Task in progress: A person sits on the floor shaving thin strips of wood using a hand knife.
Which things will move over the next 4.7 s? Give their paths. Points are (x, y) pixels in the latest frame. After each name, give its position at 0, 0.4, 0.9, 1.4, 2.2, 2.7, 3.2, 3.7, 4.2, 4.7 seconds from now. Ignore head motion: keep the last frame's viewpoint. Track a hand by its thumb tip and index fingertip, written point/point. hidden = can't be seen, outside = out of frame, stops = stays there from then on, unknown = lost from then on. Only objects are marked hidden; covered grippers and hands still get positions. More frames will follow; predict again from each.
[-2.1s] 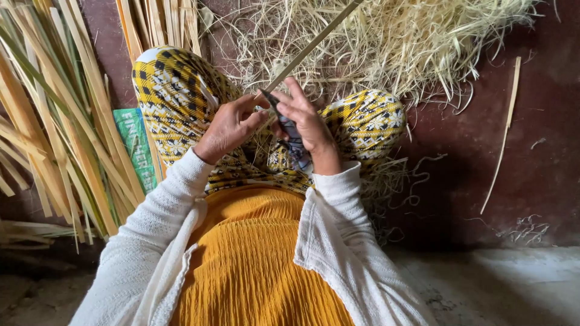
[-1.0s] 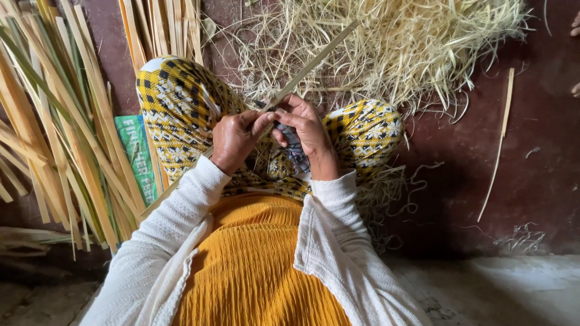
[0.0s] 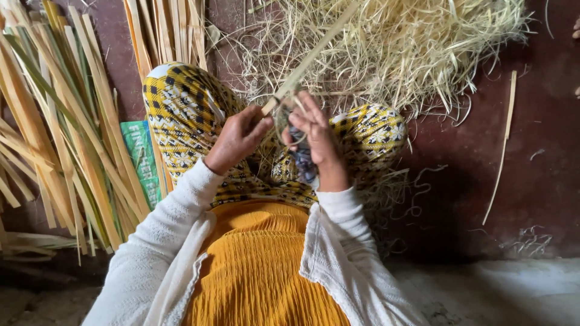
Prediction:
knife with dark cloth-wrapped handle: (298, 140) (289, 145) (290, 147) (289, 146) (318, 120) (385, 98) (291, 149) (290, 146) (319, 126) (344, 122)
long thin bamboo strip: (308, 60) (312, 68) (308, 71) (302, 74) (259, 134) (238, 145) (280, 111) (268, 118) (254, 144) (243, 138)
left hand: (270, 122)/(266, 123) (274, 124)/(272, 127) (276, 125)/(274, 126) (276, 119)/(273, 131) (260, 138)/(257, 154) (238, 151)/(234, 165) (269, 124)/(273, 114) (273, 128)/(266, 137) (258, 146)/(241, 164) (243, 139)/(247, 151)
right hand: (289, 113)/(289, 90) (277, 128)/(275, 104) (277, 122)/(283, 116) (278, 121)/(281, 116) (314, 91)/(312, 86) (400, 64)/(407, 51) (274, 126)/(275, 98) (275, 123)/(276, 116) (309, 102)/(312, 96) (343, 94)/(348, 57)

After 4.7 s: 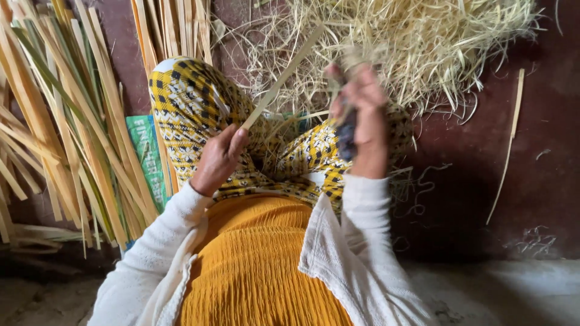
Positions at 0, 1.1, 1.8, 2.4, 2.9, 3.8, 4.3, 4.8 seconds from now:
knife with dark cloth-wrapped handle: (346, 113) (323, 113) (324, 131) (302, 139) (324, 120) (371, 103) (319, 121) (303, 129)
long thin bamboo strip: (243, 130) (268, 131) (248, 133) (259, 128) (253, 149) (234, 119) (275, 92) (323, 49)
left hand: (243, 132)/(248, 143) (267, 131)/(265, 147) (246, 134)/(248, 148) (259, 134)/(256, 143) (255, 150)/(254, 158) (206, 112)/(216, 108) (273, 96)/(276, 57) (282, 114)/(281, 93)
right hand: (345, 84)/(350, 45) (316, 84)/(315, 75) (312, 98)/(308, 75) (287, 120)/(285, 109) (314, 99)/(314, 88) (373, 78)/(375, 53) (314, 99)/(304, 72) (300, 102)/(293, 80)

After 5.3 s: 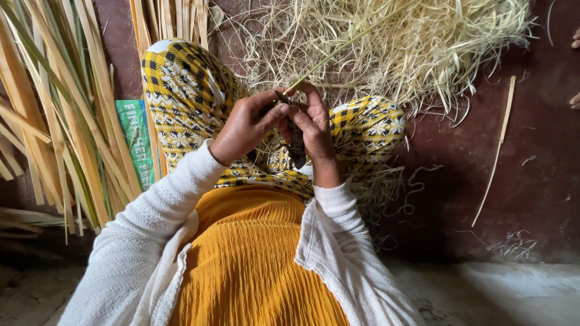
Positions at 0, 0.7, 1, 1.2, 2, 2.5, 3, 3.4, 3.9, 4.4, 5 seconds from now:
knife with dark cloth-wrapped handle: (295, 131) (304, 125) (293, 133) (294, 131) (338, 111) (415, 91) (295, 133) (292, 137) (290, 137) (293, 135) (357, 96)
long thin bamboo strip: (331, 56) (355, 50) (358, 51) (367, 48) (304, 93) (245, 115) (324, 55) (332, 60) (324, 63) (328, 64) (335, 73)
left hand: (292, 109)/(293, 92) (282, 111)/(279, 90) (288, 111)/(286, 87) (286, 111)/(283, 90) (251, 135)/(254, 117) (222, 141)/(229, 129) (280, 117)/(280, 117) (288, 115)/(290, 128) (278, 113)/(273, 124) (282, 109)/(268, 130) (253, 132)/(239, 156)
right hand: (289, 106)/(291, 87) (304, 97)/(303, 75) (289, 108)/(290, 88) (294, 106)/(291, 92) (345, 86)/(350, 63) (449, 58)/(458, 47) (290, 108)/(290, 90) (277, 111)/(295, 98) (280, 114)/(285, 99) (284, 108)/(285, 105) (358, 66)/(358, 55)

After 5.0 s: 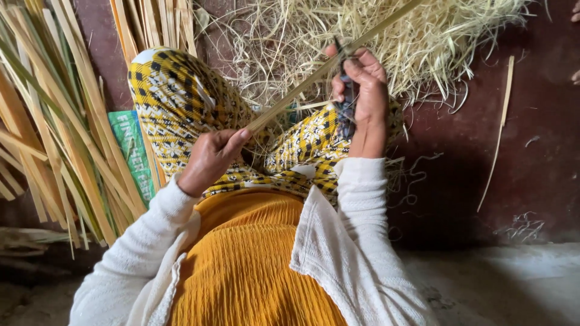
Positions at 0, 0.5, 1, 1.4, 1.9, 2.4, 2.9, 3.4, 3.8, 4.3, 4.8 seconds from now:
knife with dark cloth-wrapped handle: (348, 91) (391, 72) (328, 104) (302, 114) (286, 124) (286, 126) (285, 125) (289, 122) (319, 98) (288, 123) (296, 120)
long thin bamboo strip: (324, 69) (286, 64) (282, 41) (310, 37) (307, 44) (304, 45) (303, 44) (304, 43) (317, 44) (309, 40) (316, 34)
left hand: (245, 134)/(234, 160) (222, 135)/(227, 151) (235, 104)/(242, 114) (277, 99)/(276, 98) (277, 103)/(274, 107) (280, 102)/(269, 114) (283, 98)/(276, 108) (279, 94)/(274, 100) (263, 101)/(270, 101) (276, 98)/(271, 109) (271, 97)/(269, 105)
right hand: (346, 61)/(345, 50) (399, 30)/(408, 7) (323, 71)/(325, 64) (297, 85)/(305, 64) (273, 103)/(282, 78) (277, 103)/(277, 88) (274, 98)/(276, 91) (281, 96)/(282, 88) (314, 65)/(314, 53) (272, 99)/(272, 82) (283, 88)/(282, 85)

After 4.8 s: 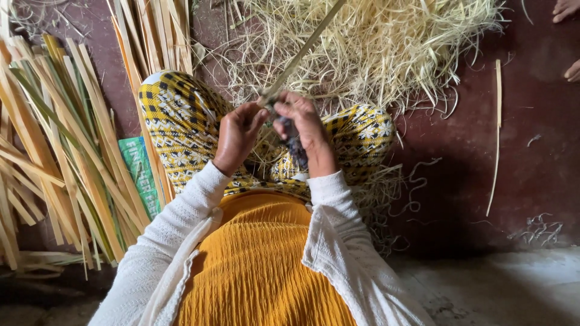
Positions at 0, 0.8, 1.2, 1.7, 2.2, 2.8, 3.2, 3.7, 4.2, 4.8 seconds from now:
knife with dark cloth-wrapped handle: (290, 132) (335, 76) (315, 109) (283, 135) (284, 132) (285, 122) (301, 96) (348, 62) (280, 138) (292, 123)
long thin bamboo strip: (302, 52) (275, 95) (278, 64) (304, 58) (299, 58) (286, 61) (276, 82) (264, 104) (288, 78) (286, 83)
left hand: (265, 112)/(263, 119) (228, 159)/(237, 159) (243, 121)/(251, 123) (267, 112)/(271, 112) (270, 108)/(265, 120) (254, 109)/(253, 131) (247, 139)/(249, 154) (209, 175)/(211, 191) (247, 130)/(253, 135) (240, 143)/(247, 151)
right hand: (275, 103)/(275, 100) (330, 37)/(322, 25) (305, 79)/(301, 59) (270, 112)/(275, 101) (270, 106)/(271, 102) (267, 94)/(268, 90) (291, 70)/(289, 62) (351, 34)/(348, 25) (264, 119)/(260, 109) (276, 102)/(275, 97)

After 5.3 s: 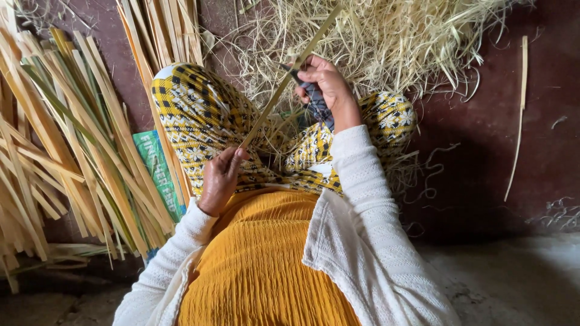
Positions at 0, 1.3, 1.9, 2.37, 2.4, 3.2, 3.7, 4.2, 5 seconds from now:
knife with dark cloth-wrapped handle: (311, 92) (293, 123) (307, 97) (318, 80) (317, 79) (346, 65) (315, 81) (311, 82) (301, 86)
long thin bamboo strip: (285, 83) (296, 59) (289, 72) (289, 75) (289, 75) (251, 109) (275, 114) (255, 116) (119, 87)
left hand: (243, 153)/(248, 160) (259, 110)/(267, 114) (261, 131)/(266, 131) (253, 147)/(259, 147) (251, 148)/(258, 149) (222, 174)/(229, 174) (241, 167)/(246, 164) (220, 176)/(219, 161) (182, 144)/(150, 127)
right hand: (299, 73)/(292, 60) (274, 99)/(274, 95) (295, 75)/(296, 67) (309, 57)/(311, 46) (309, 56)/(312, 45) (348, 18)/(338, 11) (309, 51)/(308, 48) (304, 50)/(303, 45) (293, 38)/(299, 44)

